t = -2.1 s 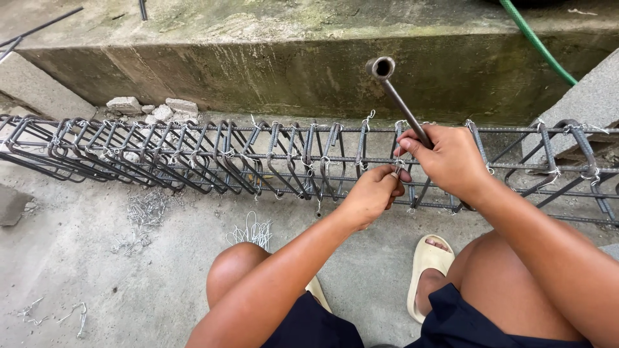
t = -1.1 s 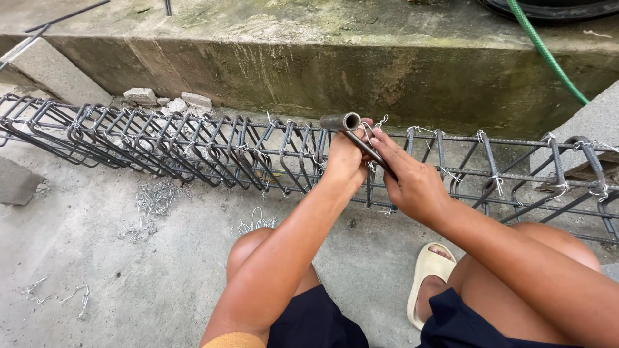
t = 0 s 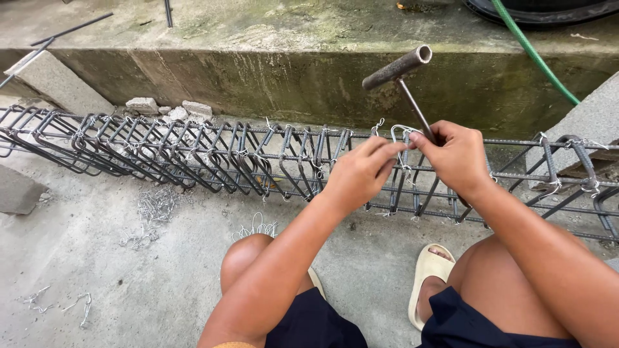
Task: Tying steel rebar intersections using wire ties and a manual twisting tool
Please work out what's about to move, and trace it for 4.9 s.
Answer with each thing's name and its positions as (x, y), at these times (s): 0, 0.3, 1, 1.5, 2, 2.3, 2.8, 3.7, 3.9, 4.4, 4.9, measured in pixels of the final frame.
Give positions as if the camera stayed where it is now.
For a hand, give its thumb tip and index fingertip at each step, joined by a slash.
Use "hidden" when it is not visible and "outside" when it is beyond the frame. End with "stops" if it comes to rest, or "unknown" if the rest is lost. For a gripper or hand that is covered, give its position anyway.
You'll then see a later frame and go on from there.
T-handle steel wire twisting tool: (419, 116) (414, 121) (456, 108) (424, 85) (426, 99) (421, 127) (426, 110) (429, 112) (418, 132) (421, 114) (416, 142)
thin silver wire tie: (401, 135) (400, 140) (306, 132) (276, 142) (247, 172) (248, 174) (257, 167) (250, 175) (243, 176) (242, 176) (231, 148)
left hand: (392, 157)/(402, 147) (396, 156)/(403, 151) (301, 126)/(305, 118) (271, 137)/(272, 129) (233, 175)/(235, 165) (236, 182)/(237, 171) (243, 175)/(245, 164) (237, 185)/(239, 174) (230, 186)/(233, 176) (230, 185)/(232, 174) (225, 144)/(228, 142)
right hand: (412, 138)/(421, 143) (412, 142)/(418, 148) (453, 131)/(452, 134) (434, 101)/(437, 108) (434, 113)/(438, 121) (429, 134)/(436, 143) (435, 124)/(437, 129) (438, 124)/(441, 125) (431, 140)/(439, 150) (432, 127)/(436, 129) (425, 149)/(428, 149)

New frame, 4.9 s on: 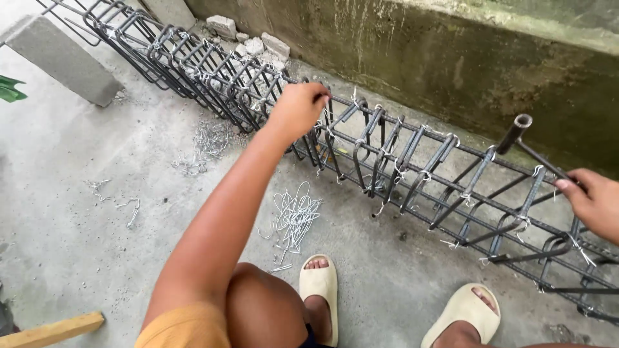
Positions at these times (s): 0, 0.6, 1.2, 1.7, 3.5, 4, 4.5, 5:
T-handle steel wire twisting tool: (551, 167) (558, 177) (563, 178) (569, 173) (578, 185) (587, 179) (466, 207) (455, 177)
left hand: (324, 99)/(326, 96) (323, 76)/(321, 76) (325, 87)/(325, 86) (330, 88)/(333, 87) (336, 89)/(336, 91) (339, 83)/(338, 82) (337, 81)/(336, 80) (334, 79)/(332, 80)
right hand: (561, 182)/(563, 182) (574, 195)/(572, 191) (580, 191)/(578, 189) (589, 185)/(591, 181) (590, 203)/(595, 199) (601, 178)/(579, 166) (502, 254)/(467, 207) (482, 197)/(464, 167)

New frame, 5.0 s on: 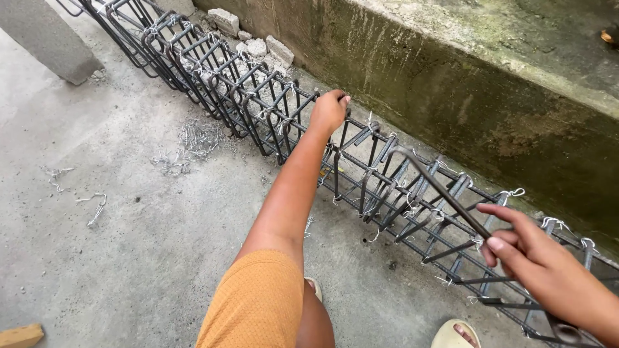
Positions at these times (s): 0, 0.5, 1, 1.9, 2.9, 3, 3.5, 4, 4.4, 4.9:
T-handle steel wire twisting tool: (469, 218) (429, 129) (414, 107) (408, 120) (402, 130) (393, 136) (366, 139) (368, 138) (372, 146) (370, 146)
left hand: (345, 99)/(343, 100) (343, 98)/(341, 102) (343, 101)/(341, 103) (345, 101)/(344, 104) (337, 110)/(350, 107) (340, 112)/(352, 108) (350, 125)/(348, 111) (351, 125)/(339, 127) stops
right hand: (497, 243)/(478, 209) (431, 129)/(441, 130) (416, 109)/(427, 105) (407, 119)/(431, 125) (411, 138)/(416, 128) (401, 146)/(391, 127) (368, 153)/(370, 137) (372, 151)/(370, 133) (391, 169)/(376, 147) (394, 179)/(389, 170)

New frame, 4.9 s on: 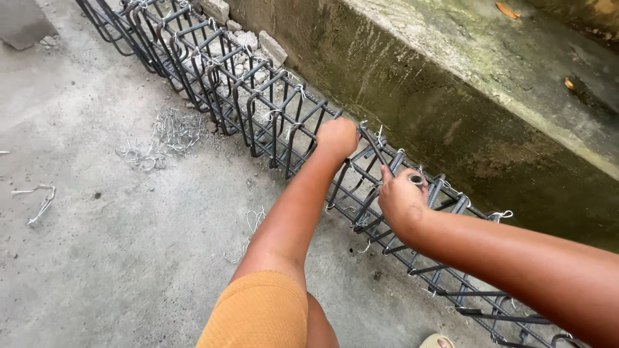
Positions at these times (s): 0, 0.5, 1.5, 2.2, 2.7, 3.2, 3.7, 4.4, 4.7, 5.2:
T-handle steel wire twisting tool: (383, 160) (376, 162) hidden (342, 93) (373, 85) (391, 81) (395, 125) (410, 142) (418, 135) (426, 139)
thin silver wire tie: (363, 125) (356, 118) hidden (363, 110) (363, 120) stops
left hand: (356, 136)/(344, 136) (351, 132)/(344, 133) (363, 149)/(347, 151) (353, 129)/(341, 125) (351, 131)/(339, 134) stops
right hand: (406, 196)/(399, 186) (404, 202)/(389, 188) (345, 185)/(359, 150) (308, 115)/(348, 89) unknown

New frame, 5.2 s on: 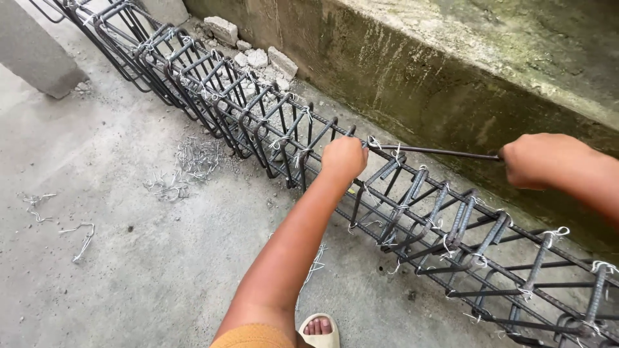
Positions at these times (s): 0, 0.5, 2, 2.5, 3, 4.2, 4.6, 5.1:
T-handle steel wire twisting tool: (447, 153) (445, 159) hidden hidden (569, 283) (543, 314) (486, 315) (479, 331)
thin silver wire tie: (373, 143) (370, 142) (360, 143) stops
left hand: (364, 149)/(352, 154) (361, 149)/(348, 153) (363, 143)/(352, 150) (362, 144)/(347, 146) (371, 123)/(361, 122) (508, 260)/(478, 238) (334, 207)/(326, 194) (270, 282)/(269, 272)
right hand: (514, 168)/(525, 174) (494, 197)/(508, 184) unknown

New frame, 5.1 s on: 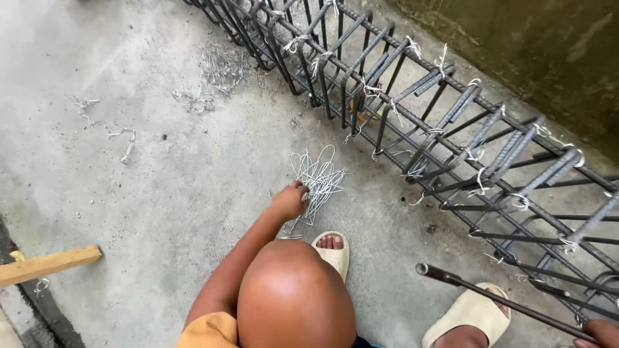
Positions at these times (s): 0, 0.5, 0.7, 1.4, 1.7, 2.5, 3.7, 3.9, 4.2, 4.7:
T-handle steel wire twisting tool: (531, 283) (519, 290) (522, 291) (542, 296) (547, 290) outside outside outside outside outside
thin silver wire tie: hidden hidden (316, 196) (312, 186) (312, 183) outside outside outside outside outside
left hand: (307, 202)/(307, 193) (311, 201)/(314, 195) (309, 199)/(312, 199) (299, 188)/(307, 181) (296, 184)/(305, 174) outside outside outside outside outside

